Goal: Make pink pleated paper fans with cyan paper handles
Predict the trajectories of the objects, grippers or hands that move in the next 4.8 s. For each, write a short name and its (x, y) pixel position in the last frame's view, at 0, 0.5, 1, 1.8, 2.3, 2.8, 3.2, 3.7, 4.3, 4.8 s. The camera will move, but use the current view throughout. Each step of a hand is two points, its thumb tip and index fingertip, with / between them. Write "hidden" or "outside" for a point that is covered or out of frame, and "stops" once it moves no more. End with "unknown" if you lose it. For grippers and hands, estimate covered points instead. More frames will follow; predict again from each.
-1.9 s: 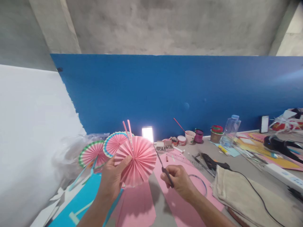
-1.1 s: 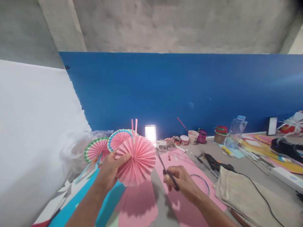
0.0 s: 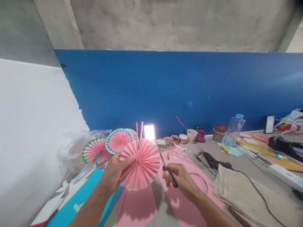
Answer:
pink pleated fan with pink handles: (139, 164) (140, 164) (138, 163) (143, 174) (137, 156) (150, 168) (143, 146) (142, 142) (147, 146) (151, 149)
black-handled scissors: (166, 168) (166, 167) (166, 168) (178, 157) (173, 159) (164, 179) (161, 171) (162, 168) (163, 174) (167, 171)
left hand: (136, 156)/(131, 154) (136, 156)/(132, 153) (135, 155)/(131, 151) (144, 165)/(146, 165) (128, 154)/(136, 159) (159, 177)/(160, 180) (146, 159)/(147, 167) (141, 158)/(143, 174) (147, 161)/(145, 173) (151, 164)/(147, 174)
right hand: (162, 175)/(168, 182) (162, 173)/(169, 184) (161, 173)/(168, 183) (173, 159)/(175, 145) (166, 166)/(168, 164) (155, 181)/(156, 181) (163, 178)/(166, 180) (168, 176)/(169, 171) (171, 181)/(171, 180) (172, 178)/(170, 172)

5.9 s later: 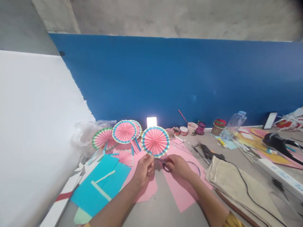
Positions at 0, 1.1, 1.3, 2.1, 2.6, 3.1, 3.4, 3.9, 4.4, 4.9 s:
pink pleated fan with pink handles: (155, 142) (162, 146) (167, 142) (150, 146) (145, 151) (157, 142) (164, 129) (148, 119) (148, 119) (149, 123)
pink pleated fan with cyan handles: (125, 132) (125, 132) (125, 132) (125, 132) (125, 132) (125, 132) (125, 132) (121, 125) (135, 125) (138, 128)
left hand: (155, 155)/(150, 162) (163, 160)/(160, 167) (170, 171)/(167, 170) (155, 159)/(154, 163) (157, 163)/(153, 167) (145, 154)/(145, 154) (135, 144)/(132, 147) (126, 141)/(128, 142) (145, 140)/(144, 144) (147, 141)/(147, 145)
right hand: (168, 165)/(167, 165) (160, 159)/(161, 164) (165, 155)/(166, 160) (156, 163)/(159, 168) (159, 162)/(158, 171) (162, 159)/(162, 164) (164, 149)/(164, 153) (149, 137)/(148, 141) (150, 137)/(149, 137) (149, 140)/(149, 141)

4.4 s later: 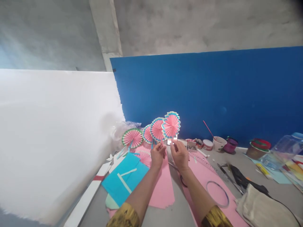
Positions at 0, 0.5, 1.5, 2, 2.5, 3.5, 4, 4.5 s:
pink pleated fan with pink handles: (171, 125) (171, 129) (174, 128) (165, 129) (159, 132) (167, 129) (157, 135) (155, 135)
pink pleated fan with cyan handles: (159, 129) (160, 132) (151, 130) (151, 130) (151, 132) (152, 134) (146, 135) (146, 135)
left hand: (166, 145)/(165, 148) (167, 146)/(168, 150) (158, 142)/(158, 146) (161, 143)/(160, 146) unknown
right hand: (172, 143)/(171, 143) (170, 146)/(170, 147) (173, 146)/(172, 146) (167, 146)/(166, 146) (164, 148)/(164, 149) (168, 147)/(166, 148) (164, 150)/(163, 151) (164, 150)/(162, 152)

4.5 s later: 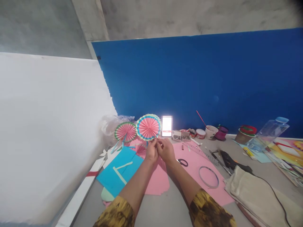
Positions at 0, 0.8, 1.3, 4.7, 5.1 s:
pink pleated fan with pink handles: (149, 127) (154, 124) (157, 122) (149, 129) (149, 129)
right hand: (158, 141)/(157, 144) (159, 141)/(158, 144) (160, 140)/(159, 143) (178, 172)/(179, 179) (181, 166)/(182, 167)

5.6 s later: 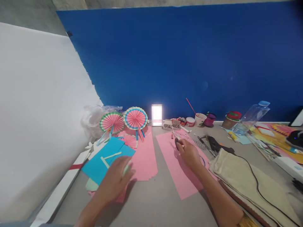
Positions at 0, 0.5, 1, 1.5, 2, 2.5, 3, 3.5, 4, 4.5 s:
black-handled scissors: (177, 139) (200, 128) (187, 146) (192, 134) (183, 136) (186, 141) (190, 141) (187, 153) (194, 160) (194, 160)
pink paper sheet: (181, 161) (181, 161) (183, 157) (183, 172) (183, 188) (173, 194) (176, 194) (166, 199) (169, 199) (170, 196)
thin tape ring: (199, 161) (199, 161) (197, 159) (199, 155) (202, 151) (203, 148) stops
left hand: (132, 170)/(133, 160) (184, 193)/(183, 187) (179, 183)/(181, 182) (160, 189)/(170, 193) (160, 209)/(163, 215) (133, 216)/(156, 212) (146, 218)/(153, 216) (138, 173)/(134, 184) (143, 173)/(139, 182) (148, 167)/(147, 172)
right hand: (178, 144)/(178, 146) (198, 131)/(198, 131) (188, 148)/(191, 151) (191, 139)/(191, 140) (180, 140)/(179, 140) (183, 142)/(182, 145) (191, 145)/(190, 145) (189, 154)/(190, 156) (189, 162)/(191, 165) (178, 167)/(184, 173)

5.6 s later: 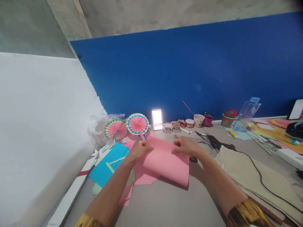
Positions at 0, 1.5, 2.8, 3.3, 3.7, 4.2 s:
pink paper sheet: (165, 161) (160, 153) (161, 153) (161, 162) (164, 162) (167, 160)
left hand: (154, 148)/(149, 151) (149, 143)/(148, 145) (151, 147)/(146, 151) (149, 154)/(146, 146) (165, 163)/(158, 157) (159, 166)/(159, 152)
right hand: (176, 153)/(180, 151) (172, 141)/(173, 144) (176, 141)/(175, 145) (174, 149)/(175, 150) (173, 149)/(176, 150) (150, 165)/(153, 151)

